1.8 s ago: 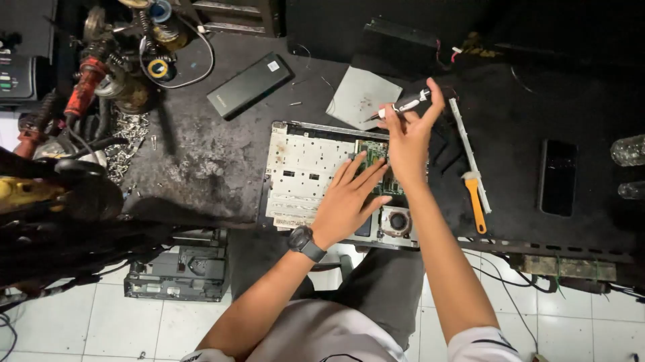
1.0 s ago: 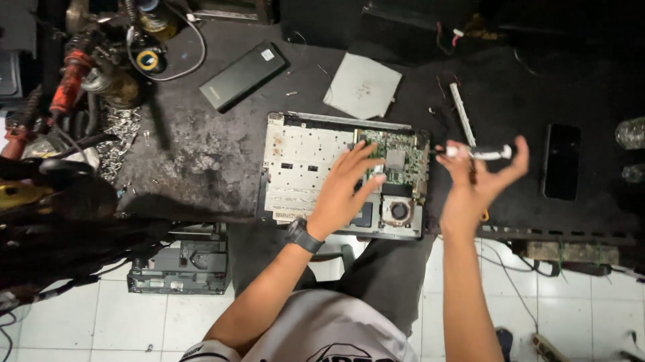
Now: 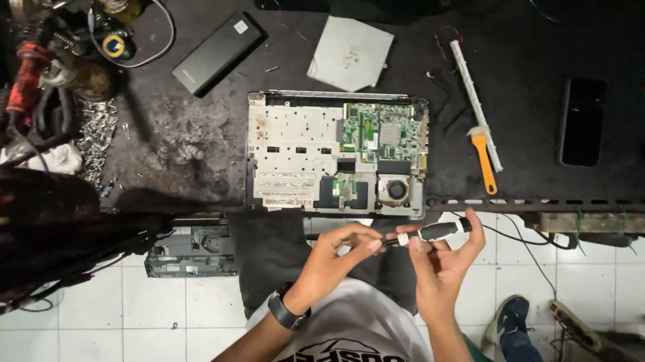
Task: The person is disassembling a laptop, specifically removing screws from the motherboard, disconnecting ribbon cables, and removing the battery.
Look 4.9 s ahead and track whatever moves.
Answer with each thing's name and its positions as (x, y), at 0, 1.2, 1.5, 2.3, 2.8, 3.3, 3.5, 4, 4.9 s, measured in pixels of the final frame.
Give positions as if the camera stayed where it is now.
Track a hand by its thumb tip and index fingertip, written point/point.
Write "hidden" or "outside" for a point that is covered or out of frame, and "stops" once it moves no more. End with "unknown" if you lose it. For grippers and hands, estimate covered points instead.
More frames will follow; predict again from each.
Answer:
black and white screwdriver: (433, 232) (433, 246) (424, 257) (474, 198) (461, 150) (460, 143) (445, 143) (433, 141) (420, 141)
left hand: (379, 244)/(384, 240) (375, 248)/(376, 250) (372, 249)/(374, 253) (369, 207)/(368, 192) (387, 172)/(393, 139) (388, 172)/(395, 139) (388, 172)/(394, 141) (388, 172)/(393, 140) (386, 172)/(388, 141)
right hand: (414, 240)/(461, 210) (413, 249)/(469, 232) (397, 255)/(449, 255) (449, 195)/(516, 190) (447, 151)/(512, 136) (449, 144)/(507, 125) (434, 147)/(486, 123) (422, 148)/(460, 123) (403, 147)/(444, 123)

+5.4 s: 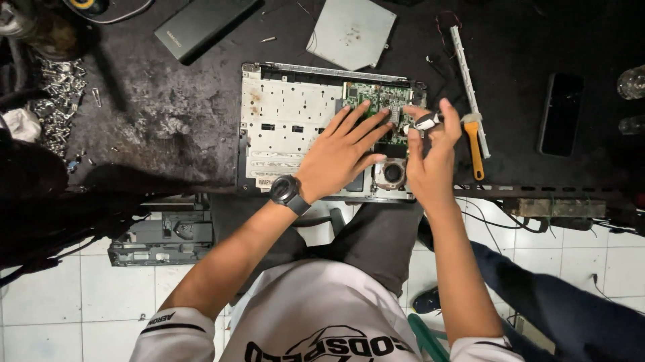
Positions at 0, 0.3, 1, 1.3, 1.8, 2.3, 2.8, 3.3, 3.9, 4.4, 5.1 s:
black and white screwdriver: (424, 123) (426, 123) (425, 128) (425, 128) (422, 127) (423, 127) (414, 131) (417, 131) (422, 128) (419, 124) outside
right hand: (411, 130)/(446, 102) (411, 134)/(447, 104) (408, 134)/(449, 108) (409, 134)/(451, 109) (412, 133)/(443, 105) (407, 137)/(441, 107) (404, 141)/(434, 121) (410, 140)/(437, 118) (412, 137)/(442, 113) (414, 132)/(439, 103) (371, 6)/outside

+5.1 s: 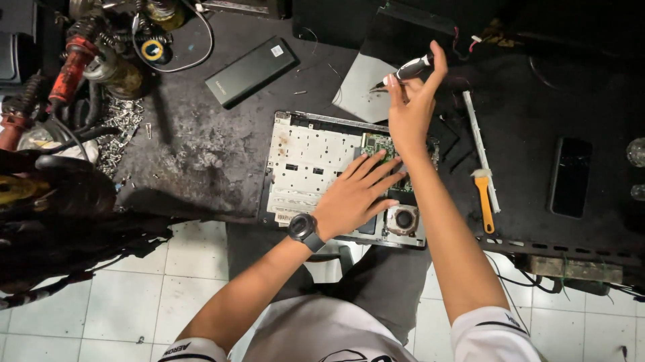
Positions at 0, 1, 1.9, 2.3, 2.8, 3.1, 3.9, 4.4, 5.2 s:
black and white screwdriver: (409, 70) (451, 187) (489, 201) (486, 249) (487, 285) (491, 287) (507, 310) (475, 294) (470, 161)
left hand: (397, 204)/(405, 172) (393, 191)/(399, 174) (362, 156)/(373, 159) (401, 236)/(413, 220) (414, 273)/(418, 275) (412, 271)/(414, 272) (416, 283)/(418, 279) (405, 273)/(409, 270) (411, 212)/(412, 170)
right hand: (393, 75)/(432, 47) (439, 191)/(487, 178) (470, 197)/(530, 203) (463, 244)/(538, 245) (466, 284)/(530, 281) (470, 285)/(535, 285) (481, 296)/(559, 316) (451, 289)/(517, 303) (453, 157)/(514, 144)

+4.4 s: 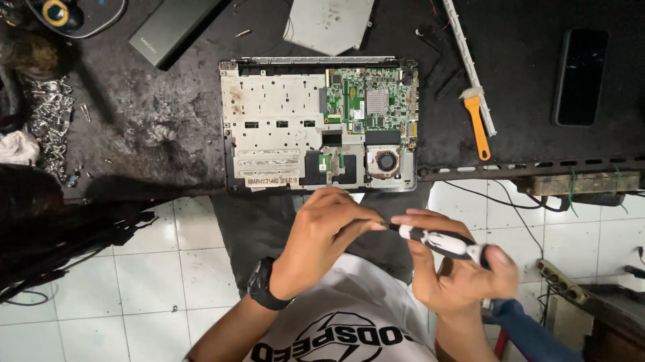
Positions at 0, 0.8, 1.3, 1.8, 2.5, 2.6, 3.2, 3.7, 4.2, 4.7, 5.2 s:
black and white screwdriver: (443, 242) (442, 81) (404, 67) (383, 70) (382, 64) (385, 71) (384, 73) (383, 76) (385, 72) (390, 65) (385, 72)
left hand: (377, 225)/(381, 222) (385, 155)/(379, 106) (383, 147)/(375, 103) stops
right hand: (422, 238)/(486, 249) (422, 81)/(493, 48) (389, 73)/(433, 41) (368, 77)/(397, 40) (374, 77)/(389, 35) (366, 78)/(403, 42) (359, 81)/(392, 42) (371, 83)/(400, 47) (380, 82)/(403, 42) (375, 81)/(405, 38) (383, 82)/(401, 49)

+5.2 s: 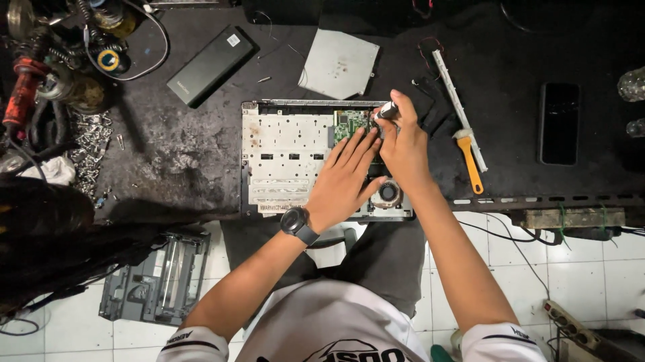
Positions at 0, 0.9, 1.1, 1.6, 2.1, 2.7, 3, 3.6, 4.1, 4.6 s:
black and white screwdriver: (386, 112) (432, 149) (428, 149) (431, 147) (430, 147) (429, 148) stops
silver optical drive: (340, 64) (340, 64) (344, 62) (348, 49) (346, 36) (326, 69) (309, 68) (308, 159) (297, 158) (270, 160)
flat black laptop battery with wires: (369, 19) (369, 19) (369, 19) (369, 19) (369, 19) (369, 19) (369, 19) (369, 19) (381, 7) (453, 26)
left hand: (387, 176)/(379, 141) (366, 90)/(343, 52) (374, 90)/(336, 43) (374, 65)/(336, 48) (377, 34)/(330, 42) (344, 98)/(321, 21) (319, 95)/(292, 34) (328, 188)/(293, 142) (313, 188)/(284, 147) (276, 193)/(261, 151)
right hand: (385, 120)/(399, 94) (432, 161)/(455, 136) (430, 162)/(448, 139) (432, 159)/(440, 144) (433, 159)/(434, 149) (431, 160)/(433, 150) (440, 162)/(440, 152) (370, 17)/outside (389, 15)/(386, 10) (472, 27)/(482, 15)

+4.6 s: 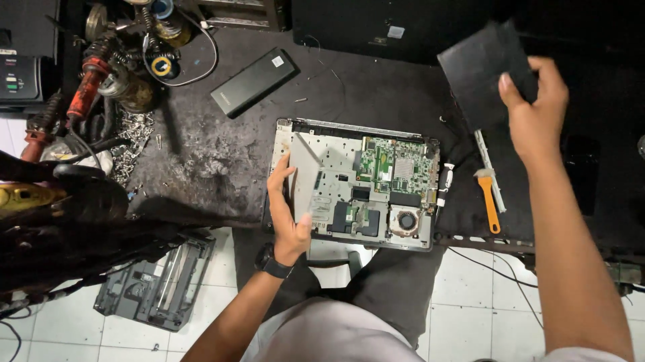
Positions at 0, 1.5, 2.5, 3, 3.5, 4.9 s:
silver optical drive: (304, 179) (308, 182) (224, 169) (195, 168) stops
flat black laptop battery with wires: (486, 75) (537, 89) (205, 185) (225, 162) (232, 166) (232, 166)
black power bank with white sticker: (254, 81) (254, 81) (254, 81) (254, 81) (256, 82) (242, 87)
left hand: (308, 212)/(296, 170) (303, 189)/(304, 179) (198, 172)/(196, 167) (217, 170)/(173, 149) (273, 103)/(247, 70) (450, 202)/(468, 166)
right hand: (504, 78)/(514, 69) (563, 109)/(566, 103) (373, 60)/(381, 60) (376, 60)/(380, 61) (443, 189)/(440, 188) (490, 193)/(488, 197)

